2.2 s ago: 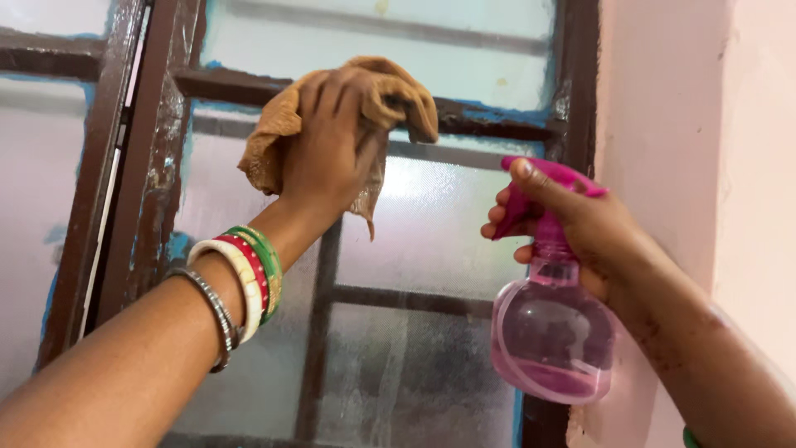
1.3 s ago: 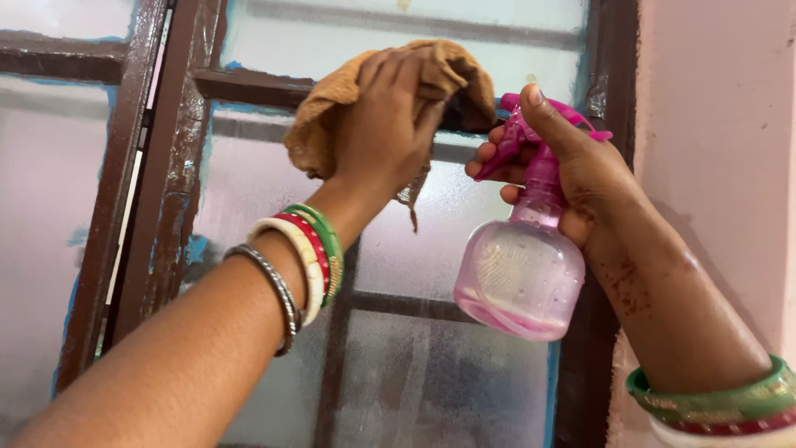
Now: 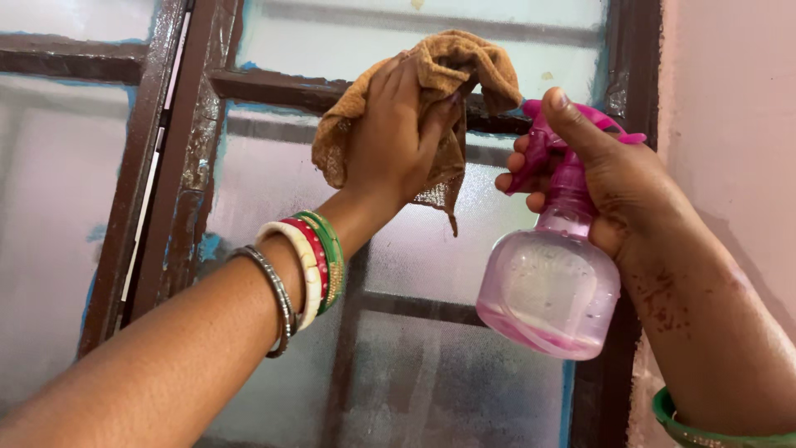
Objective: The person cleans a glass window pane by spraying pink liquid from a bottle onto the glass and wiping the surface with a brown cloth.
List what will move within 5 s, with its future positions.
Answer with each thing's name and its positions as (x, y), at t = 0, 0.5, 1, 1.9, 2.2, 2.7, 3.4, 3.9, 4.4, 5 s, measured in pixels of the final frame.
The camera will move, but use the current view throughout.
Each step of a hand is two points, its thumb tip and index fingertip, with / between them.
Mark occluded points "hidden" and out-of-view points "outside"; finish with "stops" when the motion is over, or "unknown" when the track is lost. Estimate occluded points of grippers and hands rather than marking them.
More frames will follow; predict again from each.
brown cloth: (417, 118) (463, 119) (506, 129) (487, 101) (510, 119) (534, 92) (476, 108) (476, 120) (495, 118) (516, 118)
pink spray bottle: (560, 235) (569, 229) (581, 225) (578, 221) (580, 226) (581, 219) (573, 236) (571, 230) (578, 226) (579, 224)
left hand: (451, 95)/(424, 51) (502, 112)/(493, 65) (557, 129)/(568, 70) (540, 94)/(553, 65) (551, 126)/(573, 89) (586, 74)/(586, 52) (510, 103)/(517, 57) (529, 122)/(532, 99) (537, 146)/(558, 93) (557, 126)/(576, 82)
right hand: (553, 94)/(531, 115) (578, 96)/(561, 119) (609, 90)/(590, 106) (613, 84)/(598, 97) (603, 87)/(578, 110) (625, 80)/(595, 113) (592, 101)/(572, 127) (603, 93)/(576, 122) (612, 93)/(587, 120) (627, 89)/(595, 103)

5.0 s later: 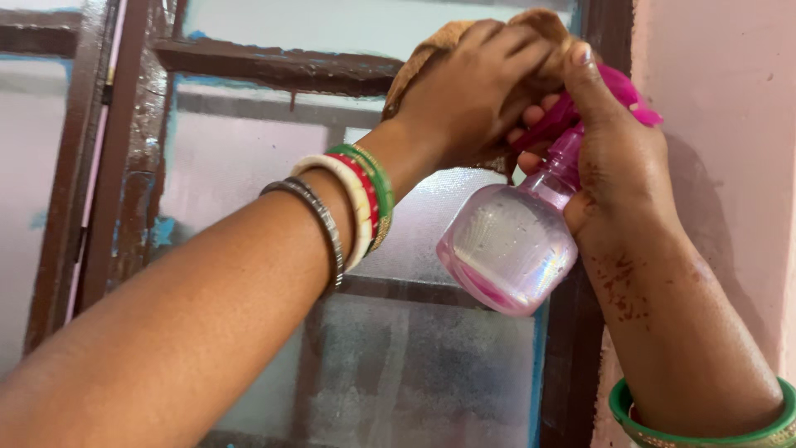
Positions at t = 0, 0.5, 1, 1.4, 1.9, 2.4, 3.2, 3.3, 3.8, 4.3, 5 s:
brown cloth: (479, 85) (392, 77) (312, 58) (264, 49) (277, 73) (291, 76) (267, 74) (258, 67) (248, 65) (213, 80) (248, 98)
pink spray bottle: (539, 194) (504, 214) (454, 190) (434, 176) (413, 187) (425, 202) (445, 196) (445, 194) (449, 199) (442, 203) (427, 174)
left hand: (521, 92)/(539, 43) (428, 80)/(425, 65) (346, 42)/outside (305, 18)/outside (313, 60)/(301, 10) (325, 62)/(313, 31) (311, 54)/(296, 18) (289, 38)/(274, 11) (279, 32)/outside (242, 50)/(205, 4) (273, 69)/(253, 34)
right hand: (584, 43)/(554, 62) (523, 58)/(495, 85) outside/(418, 43) (396, 1)/(388, 44) (363, 34)/(354, 70) (382, 39)/(367, 71) (392, 47)/(385, 77) (391, 52)/(385, 79) (388, 65)/(385, 89) (392, 64)/(385, 88) (382, 26)/(370, 45)

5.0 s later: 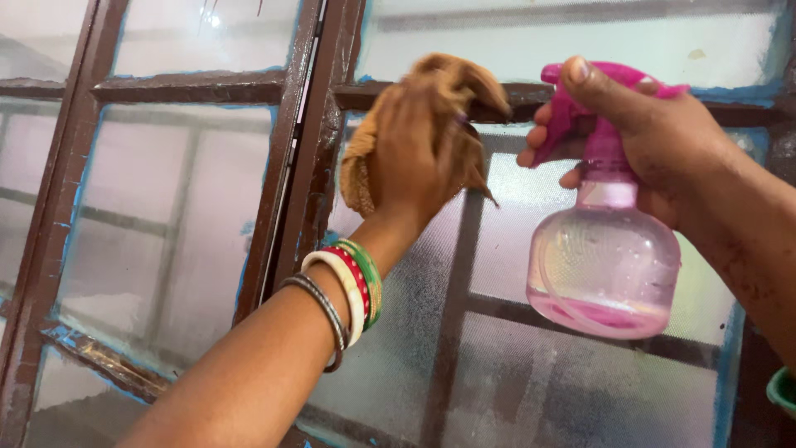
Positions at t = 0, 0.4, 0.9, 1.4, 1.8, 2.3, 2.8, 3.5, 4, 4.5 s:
brown cloth: (420, 134) (400, 127) (395, 118) (380, 136) (423, 162) (393, 136) (368, 127) (399, 153) (422, 142) (383, 107)
pink spray bottle: (606, 207) (570, 246) (583, 247) (594, 241) (594, 238) (559, 242) (565, 254) (573, 247) (582, 246) (593, 237)
left hand: (447, 108)/(429, 79) (425, 98)/(397, 73) (427, 87)/(394, 53) (425, 131)/(411, 86) (455, 164)/(451, 114) (425, 123)/(405, 82) (405, 109)/(379, 84) (428, 138)/(404, 96) (438, 121)/(422, 108) (409, 67)/(377, 34)
right hand: (574, 66)/(547, 81) (514, 120)/(503, 163) (525, 105)/(506, 137) (548, 95)/(529, 140) (533, 126)/(530, 133) (533, 140)/(524, 140) (505, 164)/(520, 133) (512, 155)/(527, 120) (528, 148)/(532, 121) (535, 127)/(544, 118)

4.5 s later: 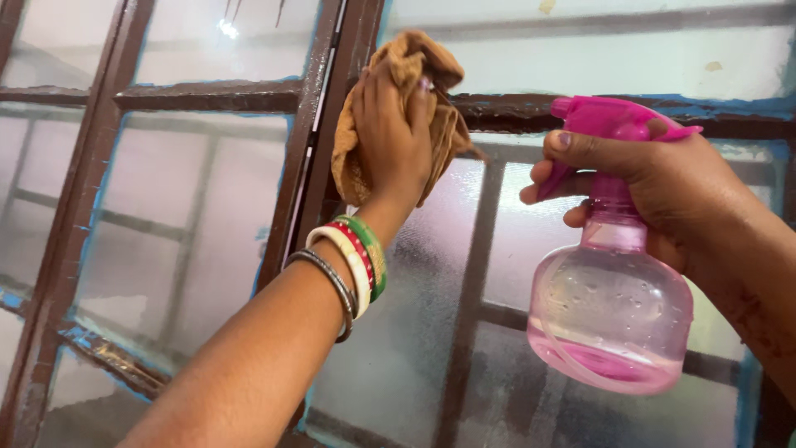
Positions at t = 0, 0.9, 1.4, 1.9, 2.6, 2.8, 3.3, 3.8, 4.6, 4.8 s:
brown cloth: (400, 118) (435, 157) (418, 132) (399, 117) (417, 106) (453, 132) (484, 77) (423, 50) (468, 71) (404, 59)
pink spray bottle: (613, 249) (602, 259) (602, 261) (596, 261) (593, 264) (592, 266) (613, 251) (627, 240) (613, 252) (613, 250)
left hand: (428, 80)/(396, 47) (478, 155)/(475, 114) (449, 108)/(419, 71) (429, 88)/(404, 59) (446, 70)/(420, 48) (495, 114)/(484, 81) (528, 49)/(515, 34) (473, 1)/(464, 20) (515, 81)/(503, 17) (462, 51)/(459, 23)
right hand: (555, 140)/(563, 130) (547, 157)/(543, 131) (542, 157)/(541, 130) (537, 162)/(541, 151) (541, 168)/(543, 137) (539, 168)/(538, 142) (555, 146)/(562, 130) (571, 126)/(572, 125) (558, 147)/(559, 150) (555, 144)/(557, 137)

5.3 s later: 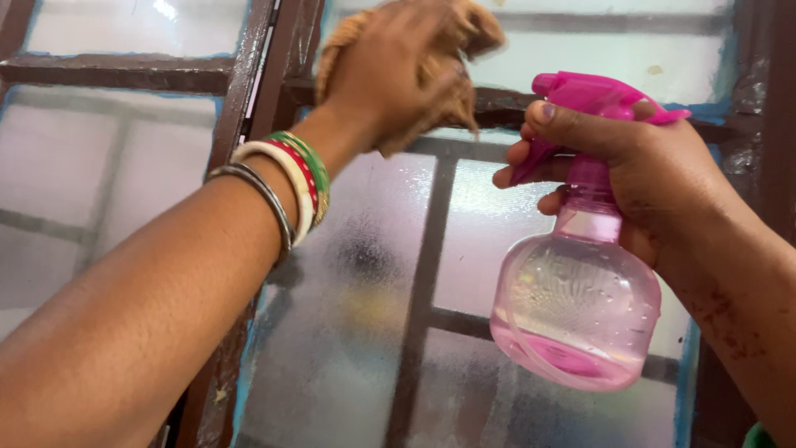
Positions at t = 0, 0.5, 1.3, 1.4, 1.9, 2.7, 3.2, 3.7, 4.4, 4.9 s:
brown cloth: (404, 68) (442, 81) (353, 111) (369, 131) (363, 173) (362, 232) (363, 254) (366, 213) (308, 212) (323, 233)
pink spray bottle: (585, 238) (588, 235) (547, 313) (536, 325) (562, 368) (583, 437) outside (586, 446) outside outside
left hand: (462, 63)/(444, 11) (482, 76)/(487, 12) (407, 112)/(395, 56) (405, 123)/(389, 68) (398, 161)/(378, 105) (403, 250)/(410, 191) (407, 274)/(415, 214) (410, 227)/(418, 171) (347, 195)/(320, 149) (363, 224)/(346, 170)
right hand: (538, 107)/(536, 100) (542, 104)/(543, 103) (510, 185)/(507, 190) (503, 195)/(503, 173) (532, 229)/(532, 203) (530, 293)/(530, 243) (518, 289)/(513, 254) (534, 290)/(529, 248) (478, 323)/(470, 316) (494, 304)/(494, 269)

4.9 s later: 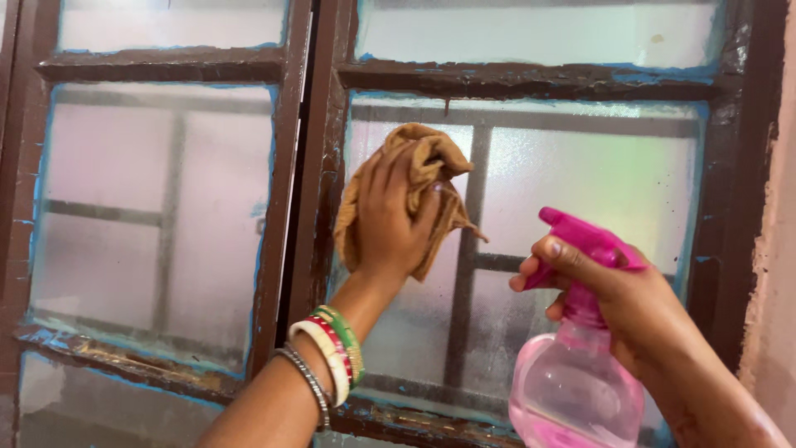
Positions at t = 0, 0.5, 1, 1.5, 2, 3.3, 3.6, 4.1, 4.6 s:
brown cloth: (404, 199) (463, 208) (531, 233) (572, 257) (592, 253) (545, 224) (590, 168) (567, 152) (554, 176)
pink spray bottle: (582, 341) (638, 371) (696, 394) (741, 382) (763, 388) (765, 351) (777, 354) (781, 376) (794, 383)
left hand: (437, 189)/(419, 146) (504, 202)/(496, 154) (578, 240)/(587, 190) (622, 270)/(632, 218) (642, 265)/(652, 206) (604, 238)/(610, 188) (646, 169)/(636, 105) (616, 127)/(623, 101) (606, 190)/(608, 129)
right hand: (550, 240)/(541, 216) (609, 258)/(591, 244) (666, 278)/(640, 276) (721, 266)/(693, 273) (748, 267)/(720, 257) (737, 224)/(709, 200) (760, 227)/(725, 238) (750, 244)/(716, 258) (761, 255)/(729, 271)

